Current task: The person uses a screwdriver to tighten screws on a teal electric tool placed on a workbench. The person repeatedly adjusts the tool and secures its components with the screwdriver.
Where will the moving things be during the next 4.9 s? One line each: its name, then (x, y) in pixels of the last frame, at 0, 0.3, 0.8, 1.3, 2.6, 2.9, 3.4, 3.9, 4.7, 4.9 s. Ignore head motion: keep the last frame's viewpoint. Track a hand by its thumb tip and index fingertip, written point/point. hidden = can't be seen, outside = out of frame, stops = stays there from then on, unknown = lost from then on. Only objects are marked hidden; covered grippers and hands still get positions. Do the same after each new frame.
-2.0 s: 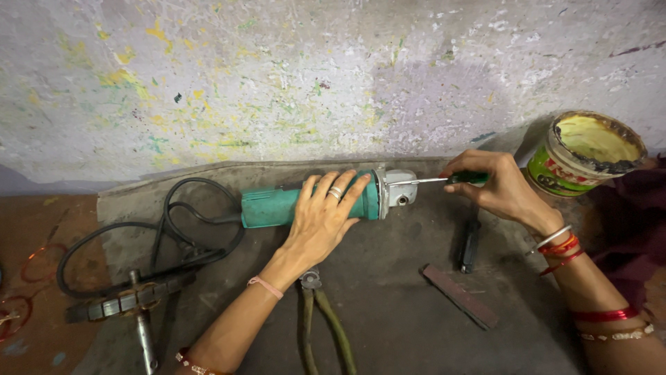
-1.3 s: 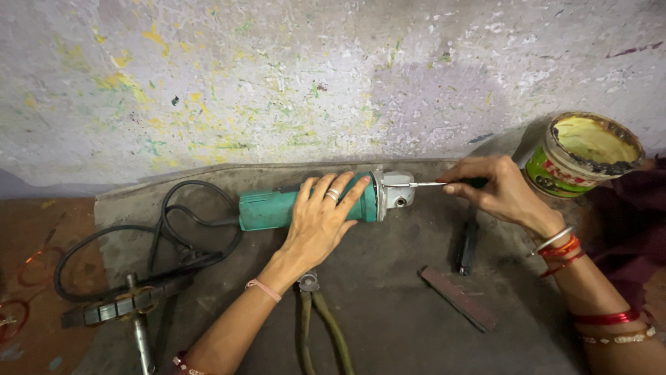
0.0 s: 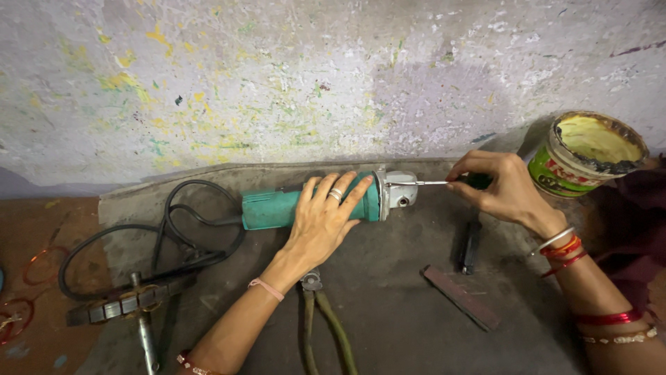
teal angle grinder: (329, 203) (328, 202) (329, 203) (329, 200) (322, 176) (322, 176) (305, 182) (295, 191) stops
green-handled screwdriver: (441, 182) (453, 189) (450, 205) (430, 218) (430, 218) (434, 216) (433, 198) (416, 198) (409, 190) (416, 189)
small metal screw: hidden (431, 189) (442, 242) stops
left hand: (355, 221)/(368, 176) (355, 221)/(368, 176) (355, 221)/(367, 176) (338, 225)/(328, 169) (331, 207)/(313, 155) (324, 204)/(314, 156) (300, 212)/(299, 163) (348, 214)/(332, 153) (355, 202)/(337, 151) (356, 202)/(338, 149)
right hand: (455, 186)/(452, 178) (464, 193)/(460, 186) (459, 212)/(455, 199) (418, 216)/(416, 172) (413, 199)/(415, 161) (425, 229)/(430, 202) (434, 203)/(437, 192) (418, 203)/(421, 194) (399, 187)/(406, 181) (408, 186)/(415, 181)

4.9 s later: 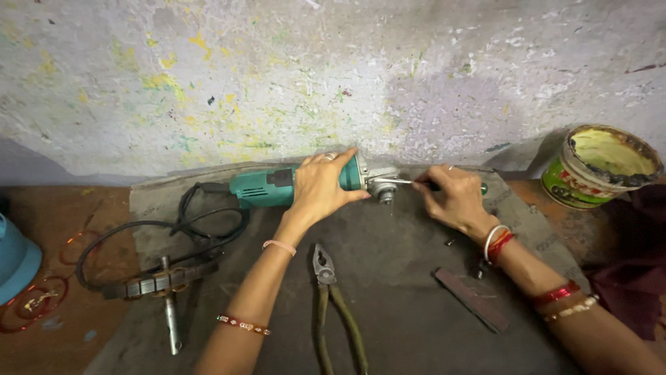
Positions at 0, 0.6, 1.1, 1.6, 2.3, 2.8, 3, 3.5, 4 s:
green-handled screwdriver: (425, 184) (421, 185) (420, 185) (424, 181) (421, 185) (421, 185) (416, 183) (404, 170) (429, 157)
left hand: (367, 197)/(353, 147) (368, 197)/(355, 148) (368, 198)/(354, 148) (368, 197)/(354, 148) (368, 197)/(354, 149) (372, 190)/(370, 180) (369, 182)/(365, 174) (354, 172)/(346, 165) (353, 188)/(341, 138)
right hand: (417, 184)/(424, 181) (411, 186)/(416, 183) (411, 187)/(414, 184) (417, 185)/(414, 181) (421, 190)/(411, 183) (415, 189)/(410, 182) (412, 190)/(411, 177) (433, 169)/(430, 166) (432, 166)/(434, 156)

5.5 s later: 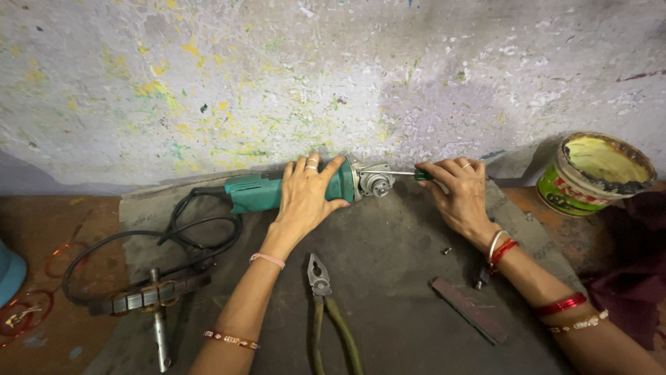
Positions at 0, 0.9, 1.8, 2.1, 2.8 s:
right hand: (422, 181)/(420, 164) (420, 182)/(419, 166) (422, 185)/(418, 162) (424, 187)/(420, 172) (417, 189)/(410, 176)

